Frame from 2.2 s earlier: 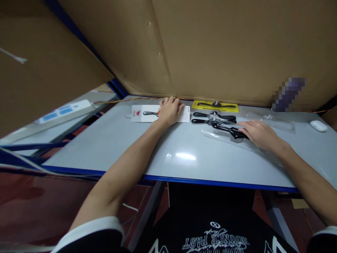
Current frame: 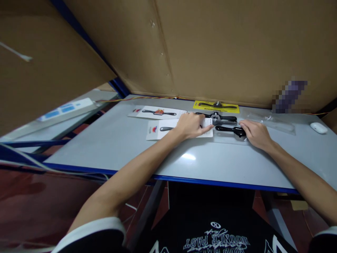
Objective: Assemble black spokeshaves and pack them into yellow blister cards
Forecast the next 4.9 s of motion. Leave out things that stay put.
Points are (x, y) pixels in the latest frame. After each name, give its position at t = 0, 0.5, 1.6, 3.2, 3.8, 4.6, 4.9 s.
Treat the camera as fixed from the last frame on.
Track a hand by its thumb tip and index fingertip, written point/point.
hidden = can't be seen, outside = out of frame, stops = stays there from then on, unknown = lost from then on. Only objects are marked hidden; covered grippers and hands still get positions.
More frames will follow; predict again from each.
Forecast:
yellow and white backing card: (180, 129) (188, 131) (192, 129) (234, 102) (213, 112) stops
black spokeshave in clear blister: (239, 131) (232, 136) (227, 138) hidden (215, 110) (215, 113) (215, 113)
black spokeshave: (216, 121) (216, 121) (216, 121) (217, 121) (222, 134) stops
black spokeshave: (216, 116) (216, 116) (216, 116) (217, 116) (223, 129) stops
left hand: (214, 125)/(200, 125) (223, 135)/(214, 127) (217, 139)/(204, 130) (213, 122)/(213, 113) (216, 137)/(220, 126) (189, 106)/(182, 110) (198, 113)/(190, 115)
right hand: (242, 124)/(238, 126) (235, 130)/(231, 128) (234, 144)/(229, 141) (250, 111)/(245, 106) (233, 118)/(227, 114) unknown

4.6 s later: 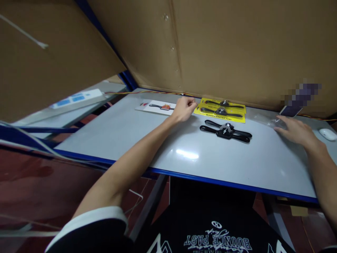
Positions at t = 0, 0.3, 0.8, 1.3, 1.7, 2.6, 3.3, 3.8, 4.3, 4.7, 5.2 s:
black spokeshave: (225, 134) (225, 134) (223, 133) (224, 133) (232, 135) (237, 149) (236, 145) (238, 145) (236, 144) (238, 142) (241, 138)
clear plastic blister: hidden (265, 112) (226, 130) (244, 111) (249, 108) (243, 141) (234, 151) (236, 150) (235, 150) (237, 148) (239, 142)
yellow and white backing card: (162, 108) (162, 108) (162, 108) (162, 108) (162, 108) (162, 108) (162, 108) (164, 108) (165, 107) (170, 105) (181, 123)
left hand: (195, 104)/(188, 107) (204, 111)/(196, 113) (208, 121)/(205, 121) (206, 133)/(202, 128) (213, 134)/(212, 134) (225, 135)/(218, 132) (213, 119)/(211, 119) (190, 107)/(186, 107) (191, 104)/(188, 102) (200, 102)/(196, 101) (211, 122)/(206, 123)

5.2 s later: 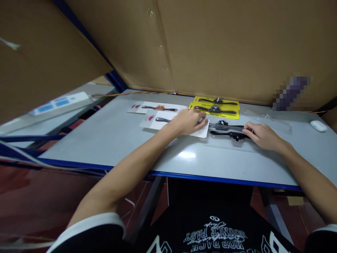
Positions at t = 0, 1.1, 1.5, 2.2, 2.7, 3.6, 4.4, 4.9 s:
black spokeshave: (236, 135) (231, 135) (226, 136) (221, 137) (228, 140) hidden hidden (217, 110)
clear plastic blister: (235, 138) (232, 140) (228, 143) (223, 144) (230, 146) hidden hidden hidden
yellow and white backing card: (175, 123) (183, 129) (187, 129) (184, 124) (197, 128) (207, 133) (208, 132) (216, 112)
left hand: (206, 120)/(201, 121) (218, 127)/(212, 125) (226, 132)/(217, 128) (221, 127)/(211, 125) (227, 134)/(220, 127) (219, 135)/(201, 127) (220, 133)/(202, 128) (204, 112)/(212, 107)
right hand: (244, 130)/(244, 134) (240, 130)/(240, 133) (232, 133)/(232, 135) (231, 143)/(226, 140) (225, 143)/(223, 140) (236, 142)/(229, 138) (238, 140)/(232, 136) (247, 118)/(238, 115)

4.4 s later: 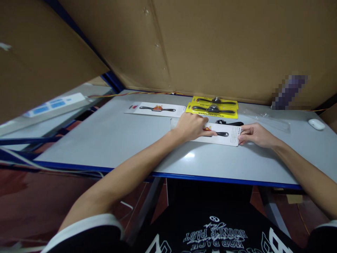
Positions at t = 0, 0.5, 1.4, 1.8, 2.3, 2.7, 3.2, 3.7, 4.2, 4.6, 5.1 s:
black spokeshave: hidden (215, 109) (212, 111) (211, 118) stops
black spokeshave: (222, 123) (222, 123) (220, 126) (219, 142) (219, 143) (219, 142) (220, 143) (221, 143) (221, 141) (221, 142) (224, 141)
yellow and white backing card: (206, 131) (214, 111) (213, 114) (211, 119) (214, 121) (211, 119) stops
left hand: (219, 133)/(201, 128) (202, 112)/(210, 106) (206, 119)/(207, 112) (204, 121)/(206, 116) (211, 127)/(210, 124) (215, 142)/(210, 143) (218, 149)/(214, 142) (222, 148)/(217, 142) (222, 148)/(217, 141) (225, 148)/(217, 142) (226, 149)/(219, 141)
right hand: (236, 139)/(231, 136) (245, 118)/(237, 114) (236, 135)/(234, 127) (237, 143)/(232, 142) (233, 150)/(226, 143) (226, 144)/(220, 143) (227, 143)/(219, 140) (226, 142)/(219, 139) (225, 143)/(226, 142) (227, 142)/(227, 142) (233, 140)/(230, 145)

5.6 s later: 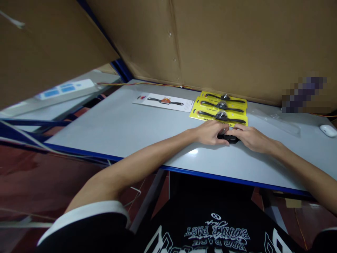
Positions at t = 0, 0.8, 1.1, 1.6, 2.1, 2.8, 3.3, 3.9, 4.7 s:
left hand: (230, 145)/(222, 136) (229, 147)/(222, 138) (230, 145)/(222, 137) (228, 140)/(222, 136) (224, 137)/(224, 136) stops
right hand: (237, 135)/(223, 136) (230, 137)/(227, 136) (230, 138)/(230, 135) (234, 134)/(225, 135) (232, 133)/(229, 134) (228, 136)/(236, 141) (228, 136)/(230, 138) (231, 135)/(227, 133) (233, 133)/(229, 134)

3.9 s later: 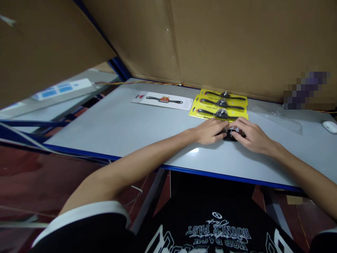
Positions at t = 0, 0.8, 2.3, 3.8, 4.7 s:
black spokeshave: (232, 134) (231, 135) (231, 135) (229, 134) (225, 132)
right hand: (232, 133)/(228, 131) (233, 131)/(230, 132) (236, 140)/(227, 129) (230, 135)/(230, 134) (228, 132)/(232, 138)

